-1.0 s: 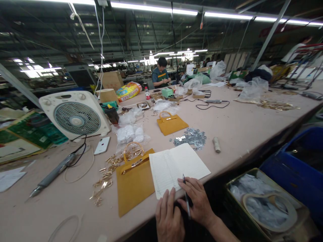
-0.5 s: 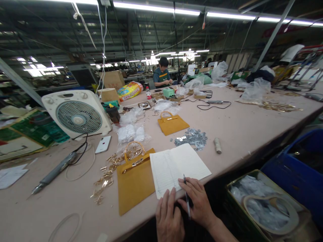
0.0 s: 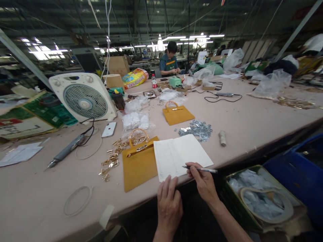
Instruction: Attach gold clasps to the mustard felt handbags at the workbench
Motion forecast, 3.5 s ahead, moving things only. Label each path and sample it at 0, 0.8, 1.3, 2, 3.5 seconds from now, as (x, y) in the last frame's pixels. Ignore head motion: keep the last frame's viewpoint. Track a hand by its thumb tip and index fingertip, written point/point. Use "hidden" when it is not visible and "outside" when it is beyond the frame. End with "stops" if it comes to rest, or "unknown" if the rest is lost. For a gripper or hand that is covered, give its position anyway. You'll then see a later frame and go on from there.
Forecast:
dark pen: (200, 169) (187, 143) (185, 143) (184, 144) (189, 151)
left hand: (175, 194)/(181, 195) (176, 193)/(180, 195) (176, 193)/(181, 195) (176, 193)/(180, 194) (164, 155)/(166, 153)
right hand: (192, 168)/(187, 165) (178, 144)/(178, 149) (177, 145)/(178, 149) (177, 146)/(177, 150) (182, 150)/(182, 153)

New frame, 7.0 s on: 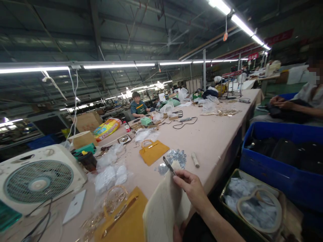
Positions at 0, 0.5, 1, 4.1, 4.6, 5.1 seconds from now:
white paper notebook: (164, 205) (165, 207) (199, 220) hidden hidden hidden
dark pen: (169, 165) (169, 179) hidden hidden hidden hidden
mustard felt handbag: (124, 220) (124, 220) (124, 220) (124, 220) (124, 220) (130, 231)
right hand: (174, 177)/(173, 174) (173, 193)/(172, 189) (219, 239)/(194, 218) unknown

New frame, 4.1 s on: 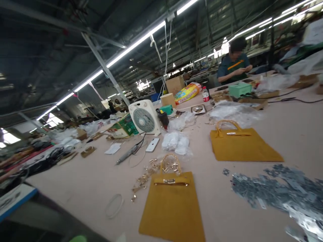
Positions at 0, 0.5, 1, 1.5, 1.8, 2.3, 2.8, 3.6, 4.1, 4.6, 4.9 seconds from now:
mustard felt handbag: (172, 205) (172, 205) (171, 209) (173, 230) outside outside outside (180, 241) outside outside outside

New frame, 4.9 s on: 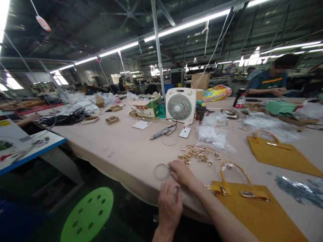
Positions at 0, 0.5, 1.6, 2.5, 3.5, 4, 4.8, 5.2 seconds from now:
mustard felt handbag: (252, 212) (252, 212) (252, 212) (252, 211) (251, 200) (269, 225) stops
left hand: (178, 191)/(182, 189) (168, 177)/(173, 172) (182, 179)/(185, 178) (185, 163)/(184, 155) (223, 147)/(220, 147) (264, 188)/(255, 181) (258, 189)/(259, 183) (258, 188)/(259, 183)
right hand: (172, 172)/(168, 168) (175, 176)/(173, 177) (185, 180)/(185, 180) (268, 180)/(262, 179) (254, 177)/(249, 177) (278, 184)/(269, 179) (268, 186)/(267, 186) (270, 185)/(262, 178)

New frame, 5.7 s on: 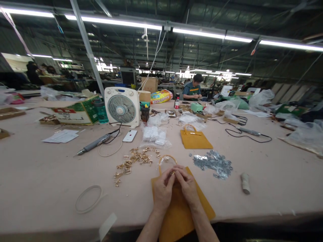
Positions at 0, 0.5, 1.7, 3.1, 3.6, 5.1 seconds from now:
left hand: (174, 176)/(174, 169) (175, 176)/(175, 170) (176, 177)/(174, 168) (176, 176)/(176, 173) (176, 177)/(177, 173) (164, 187)/(162, 182)
right hand: (177, 173)/(173, 170) (180, 172)/(176, 173) (180, 175)/(179, 171) (180, 176)/(179, 177) (181, 175)/(178, 174) (183, 195)/(181, 189)

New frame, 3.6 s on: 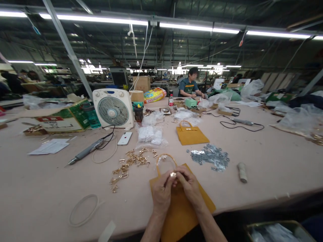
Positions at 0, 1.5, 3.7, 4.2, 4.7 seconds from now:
left hand: (173, 176)/(174, 172) (161, 188)/(160, 183) (161, 179)/(168, 178) stops
right hand: (178, 174)/(174, 174) (182, 194)/(179, 188) (179, 178)/(175, 174) (179, 178)/(173, 175) (179, 179)/(173, 176)

